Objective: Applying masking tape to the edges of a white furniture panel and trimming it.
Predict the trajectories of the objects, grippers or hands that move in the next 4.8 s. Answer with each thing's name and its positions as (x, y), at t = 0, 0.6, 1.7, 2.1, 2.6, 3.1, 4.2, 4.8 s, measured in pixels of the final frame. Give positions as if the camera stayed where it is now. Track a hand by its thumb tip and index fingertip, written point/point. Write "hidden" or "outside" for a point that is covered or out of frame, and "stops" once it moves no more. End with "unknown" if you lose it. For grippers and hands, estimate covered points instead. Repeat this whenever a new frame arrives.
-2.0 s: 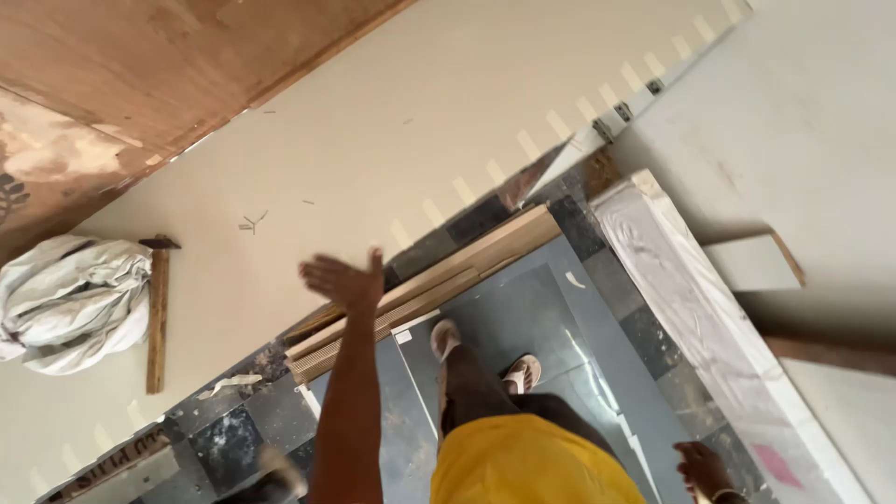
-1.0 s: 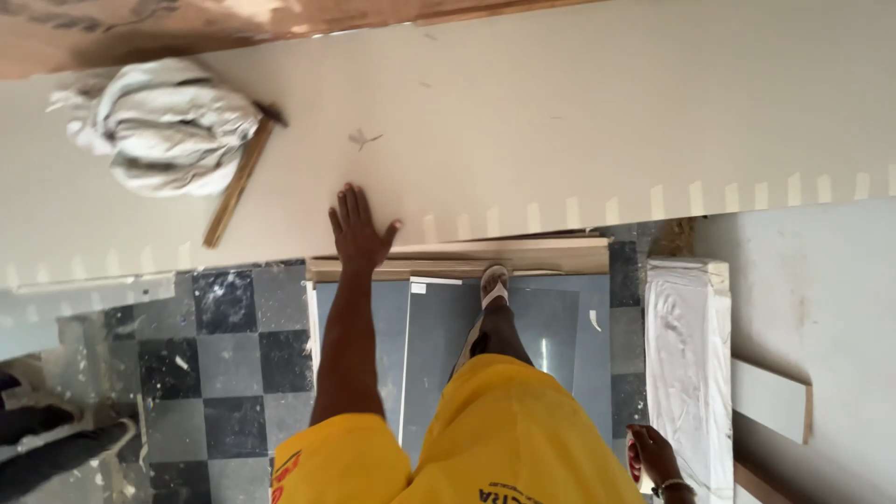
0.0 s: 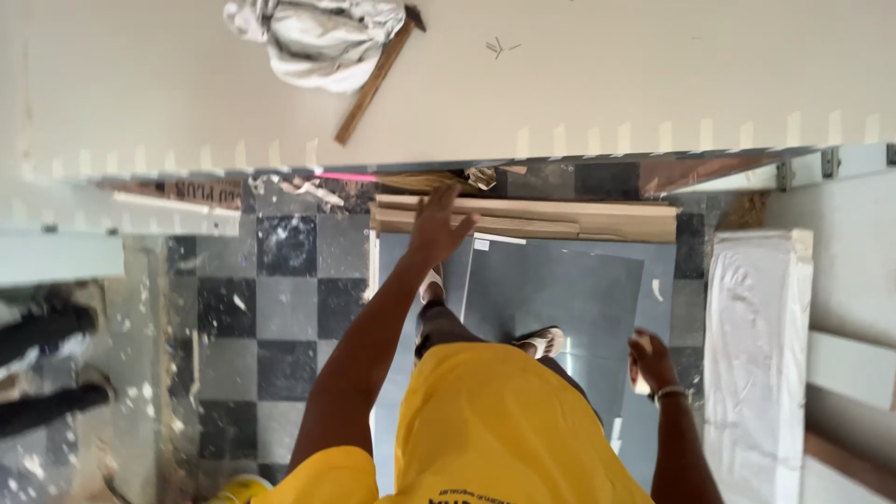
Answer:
masking tape roll with red core: (638, 368) (501, 264) (488, 195) (491, 187) (469, 203) (483, 193) (442, 202) (451, 198)
left hand: (478, 216)/(456, 182) (450, 192)/(424, 146) (496, 128)/(491, 127) (498, 158)/(492, 137) (493, 167)/(496, 130) (486, 186)/(485, 171) (463, 170)/(462, 136) (458, 198)/(452, 174)
right hand: (630, 341)/(632, 331) (485, 274)/(505, 244) (493, 166)/(485, 174) (491, 171)/(481, 181) (489, 180)/(479, 182) (474, 210)/(492, 170) (462, 181)/(450, 184) (444, 215)/(461, 173)

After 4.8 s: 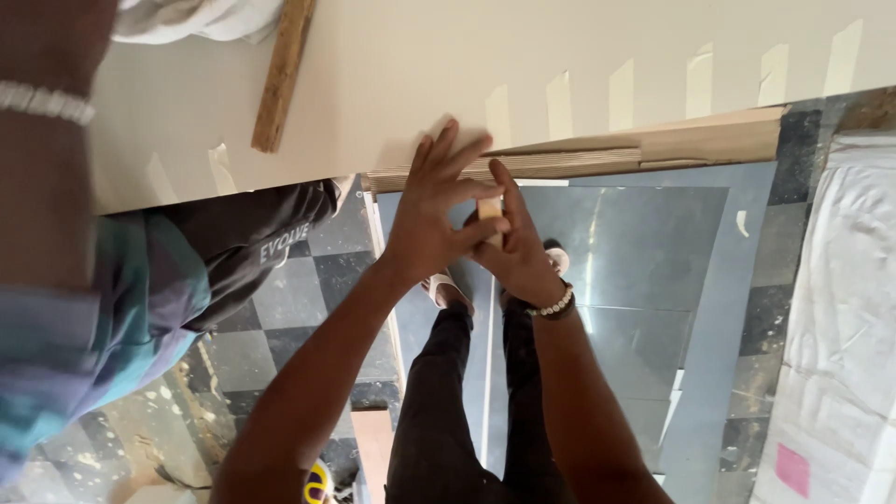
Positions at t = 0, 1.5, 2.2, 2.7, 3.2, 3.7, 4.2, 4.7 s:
masking tape roll with red core: (490, 220) (429, 211) (433, 205) (429, 244) (380, 234) (391, 212) (374, 222) (366, 230)
left hand: (508, 229)/(491, 182) (418, 93)/(364, 62) (448, 162)/(423, 91) (398, 139)/(427, 87) (361, 151)/(355, 153) (394, 176)/(378, 124) (391, 174)/(371, 99) (364, 230)/(356, 223)
right hand: (479, 243)/(501, 161) (437, 179)/(424, 179) (444, 168)/(425, 185) (434, 224)/(431, 193) (373, 214)/(368, 168) (395, 175)/(381, 187) (404, 182)/(382, 181) (348, 250)/(372, 181)

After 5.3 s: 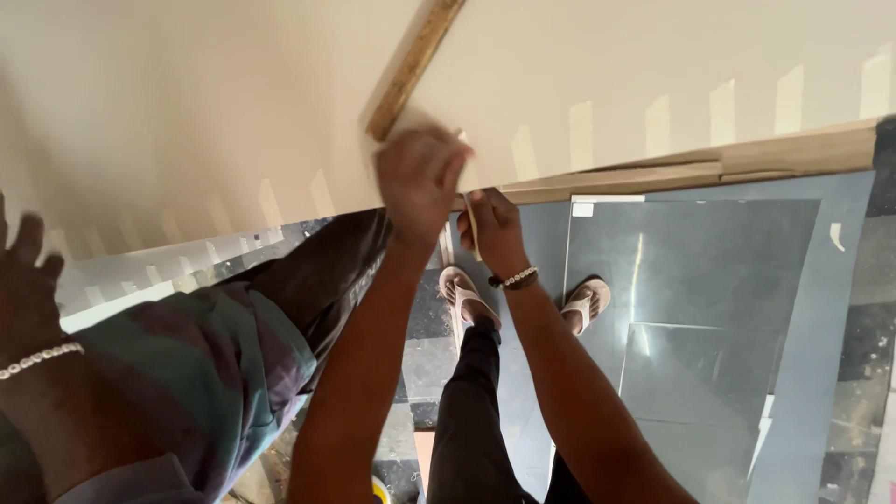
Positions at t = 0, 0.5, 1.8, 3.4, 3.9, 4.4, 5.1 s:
masking tape roll with red core: (472, 228) (455, 244) (434, 238) hidden outside hidden hidden
left hand: (471, 153)/(462, 152) (476, 195)/(463, 134) (426, 181)/(415, 163) (631, 110)/(511, 90) (824, 121)/(804, 1) outside outside
right hand: (477, 193)/(464, 207) (477, 200)/(467, 210) (436, 201)/(425, 218) unknown

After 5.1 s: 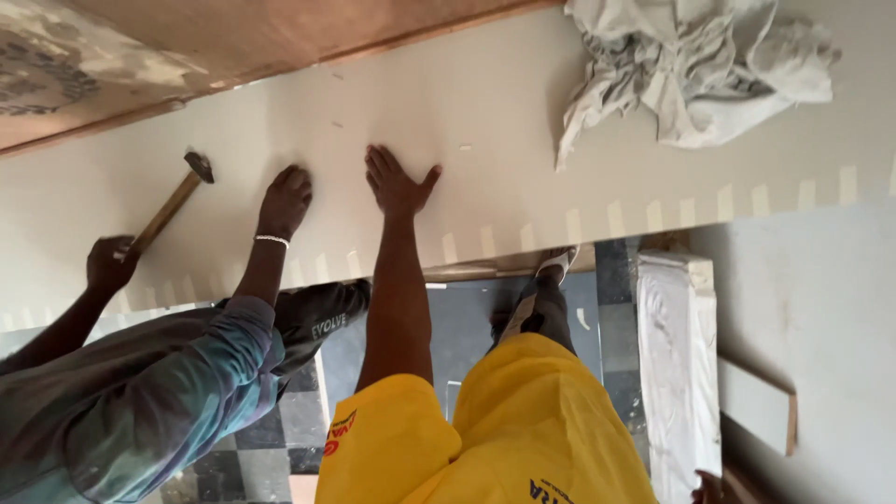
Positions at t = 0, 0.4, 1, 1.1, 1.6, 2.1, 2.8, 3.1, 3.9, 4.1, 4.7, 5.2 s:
crumpled white cloth: (689, 67) (689, 67) (689, 67) (689, 67) (661, 22) outside (823, 17) (852, 6) outside outside (716, 47) outside
left hand: (443, 171)/(378, 151) (491, 199)/(418, 165) (550, 218)/(489, 199) (546, 209)/(485, 196) (543, 177)/(475, 166) (788, 142)/(812, 59) (794, 90)/(808, 25) (853, 114)/(847, 47) (858, 97)/(884, 20) (833, 98)/(859, 24) (719, 41)/(687, 18) outside

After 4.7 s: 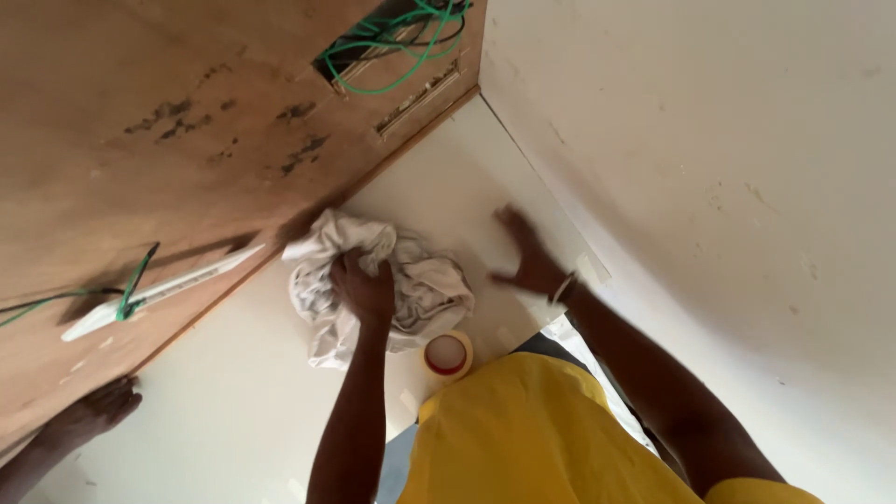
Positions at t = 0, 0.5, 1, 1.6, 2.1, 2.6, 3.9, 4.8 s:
masking tape roll with red core: (447, 354) (447, 354) (418, 374) (348, 390) outside outside outside outside
crumpled white cloth: (375, 287) (609, 120) (557, 342) outside outside hidden outside (365, 420)
left hand: (391, 252)/(359, 244) (443, 253)/(426, 222) (422, 369)/(401, 349) (337, 404)/(327, 400) outside outside outside (304, 429)/(291, 416)
right hand: (488, 280)/(497, 212) (512, 341)/(512, 295) (580, 404)/(578, 381) outside/(512, 492) outside unknown

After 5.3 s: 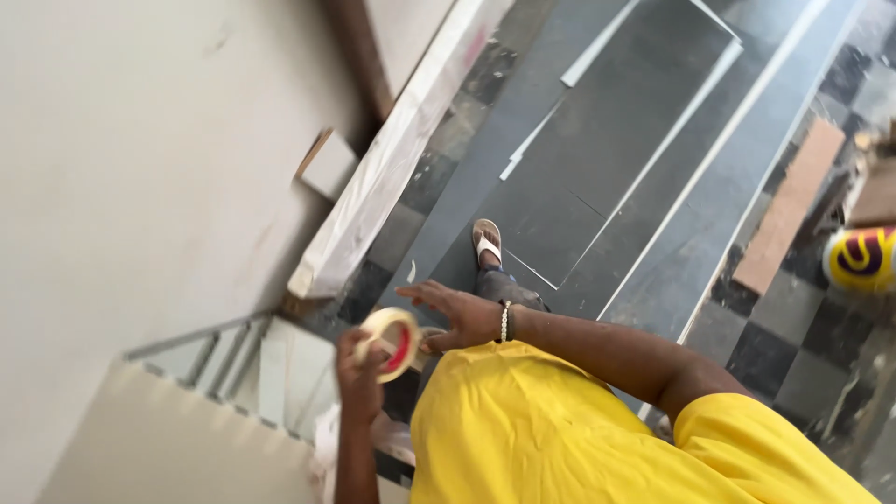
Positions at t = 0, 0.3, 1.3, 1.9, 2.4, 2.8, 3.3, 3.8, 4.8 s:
masking tape roll with red core: (388, 344) (487, 265) (696, 57) outside outside outside outside outside outside
left hand: (374, 348)/(365, 338) (467, 254)/(459, 237) (697, 45)/(689, 48) outside outside outside outside outside outside
right hand: (427, 340)/(402, 291) (500, 264)/(496, 241) (715, 74)/(714, 73) (771, 8)/(755, 35) outside outside outside outside outside

